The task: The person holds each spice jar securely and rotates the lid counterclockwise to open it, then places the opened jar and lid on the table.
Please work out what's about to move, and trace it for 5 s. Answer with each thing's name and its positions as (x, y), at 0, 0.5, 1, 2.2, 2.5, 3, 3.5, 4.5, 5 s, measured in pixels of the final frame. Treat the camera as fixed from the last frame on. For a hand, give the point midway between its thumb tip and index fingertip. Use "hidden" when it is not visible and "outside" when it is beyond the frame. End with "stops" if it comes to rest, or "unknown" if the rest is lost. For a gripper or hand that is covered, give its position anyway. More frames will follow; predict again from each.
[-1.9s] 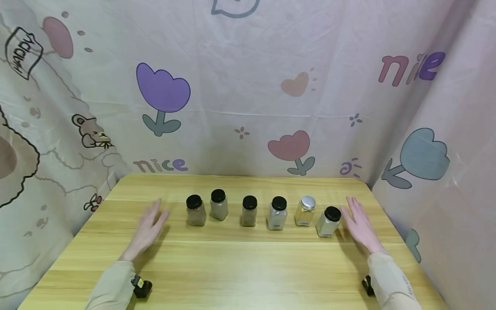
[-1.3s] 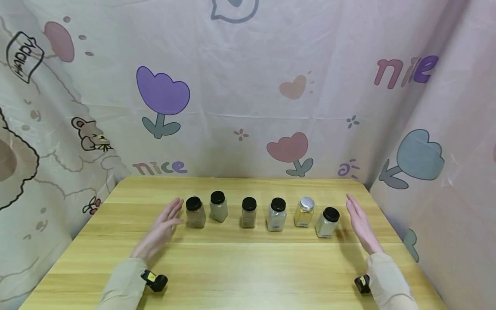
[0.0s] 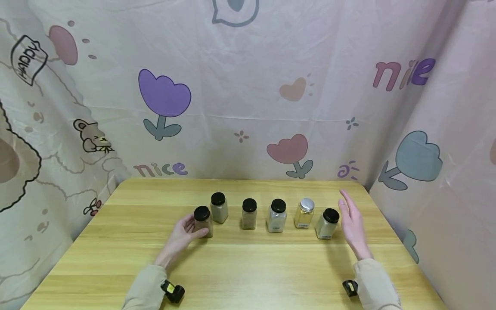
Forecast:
brown spice jar: (203, 226) (216, 232) (233, 241) (247, 247) stops
black lid with white liner: (201, 213) (215, 220) (233, 228) (248, 234) stops
left hand: (199, 223) (212, 231) (229, 239) (246, 247) stops
right hand: (338, 195) (304, 200) (263, 225) (239, 236) stops

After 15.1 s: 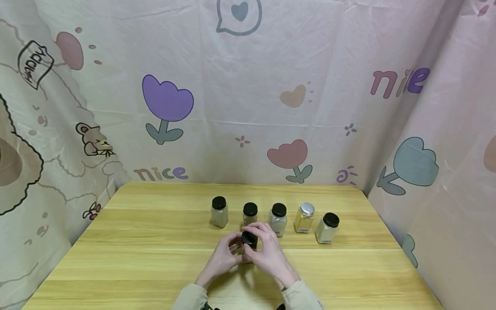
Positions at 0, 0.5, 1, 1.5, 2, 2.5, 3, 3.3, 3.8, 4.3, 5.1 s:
brown spice jar: (248, 251) (245, 247) (222, 239) (201, 225) (192, 216) stops
black lid with white liner: (249, 239) (250, 233) (240, 232) (219, 234) (204, 237) (196, 236) (189, 238) stops
left hand: (246, 250) (244, 249) (218, 238) (195, 225) (186, 217) (180, 213) (165, 216) (165, 218) (160, 215) (175, 211) (209, 214)
right hand: (239, 240) (239, 232) (229, 232) (211, 236) (196, 239) (187, 239) (180, 240) (179, 239) (182, 239) (205, 232) (241, 237)

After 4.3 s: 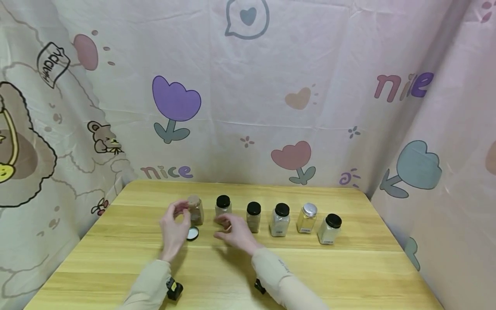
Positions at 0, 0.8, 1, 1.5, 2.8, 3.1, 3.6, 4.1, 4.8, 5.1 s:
gray spice jar with black lid: (223, 210) (223, 210) (223, 210) (225, 214) (249, 236) stops
left hand: (180, 208) (213, 212) (216, 210) (219, 213) (245, 238) stops
right hand: (209, 230) (244, 235) (247, 233) (249, 231) (244, 231) (244, 230) stops

